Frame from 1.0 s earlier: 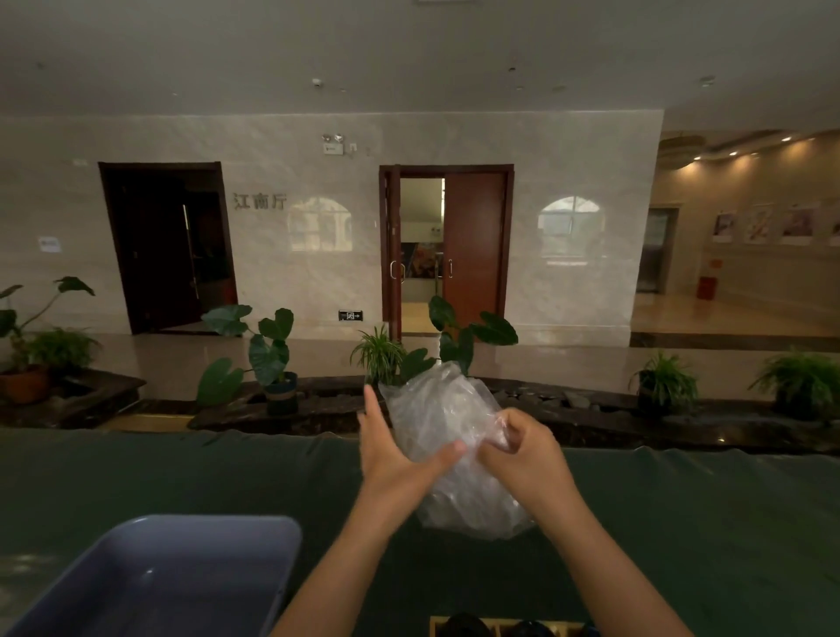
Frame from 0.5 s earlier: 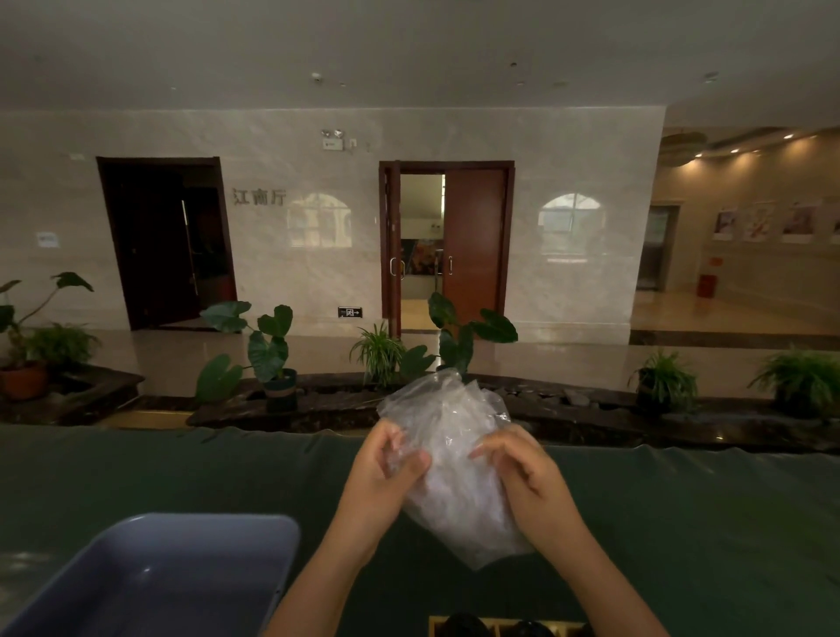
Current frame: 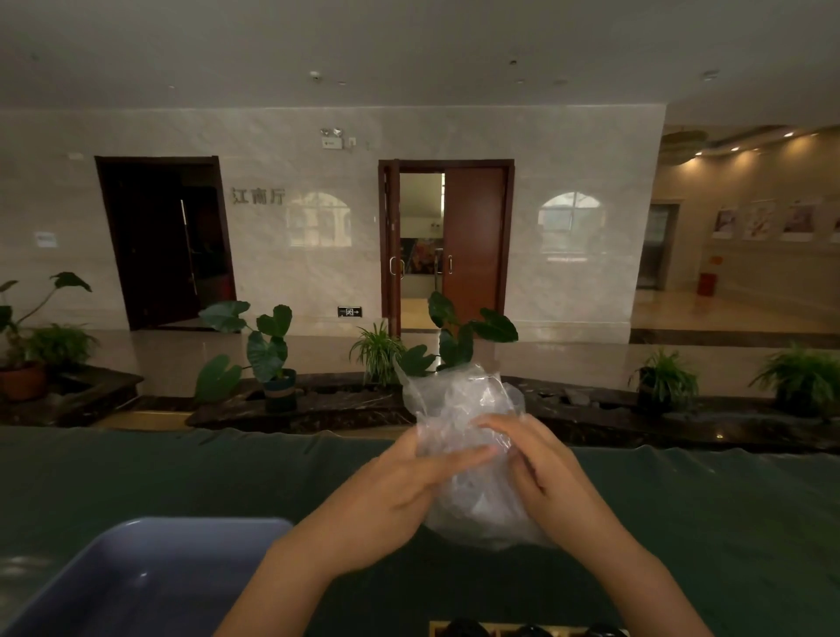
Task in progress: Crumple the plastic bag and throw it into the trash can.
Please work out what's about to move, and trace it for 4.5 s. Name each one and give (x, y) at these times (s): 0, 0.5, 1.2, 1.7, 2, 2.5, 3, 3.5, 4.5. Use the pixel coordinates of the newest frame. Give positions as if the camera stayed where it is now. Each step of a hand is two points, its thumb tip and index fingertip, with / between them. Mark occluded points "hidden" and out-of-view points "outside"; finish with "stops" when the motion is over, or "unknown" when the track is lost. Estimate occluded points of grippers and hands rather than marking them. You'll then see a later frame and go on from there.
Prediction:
clear plastic bag: (470, 457) (466, 466) (482, 553) (538, 625) outside outside hidden outside outside
left hand: (463, 474)/(491, 429) (460, 505)/(458, 414) (477, 535)/(476, 517) outside/(521, 584) outside outside unknown
right hand: (499, 451)/(465, 429) (485, 497)/(480, 412) (512, 519)/(512, 520) outside/(595, 600) outside unknown

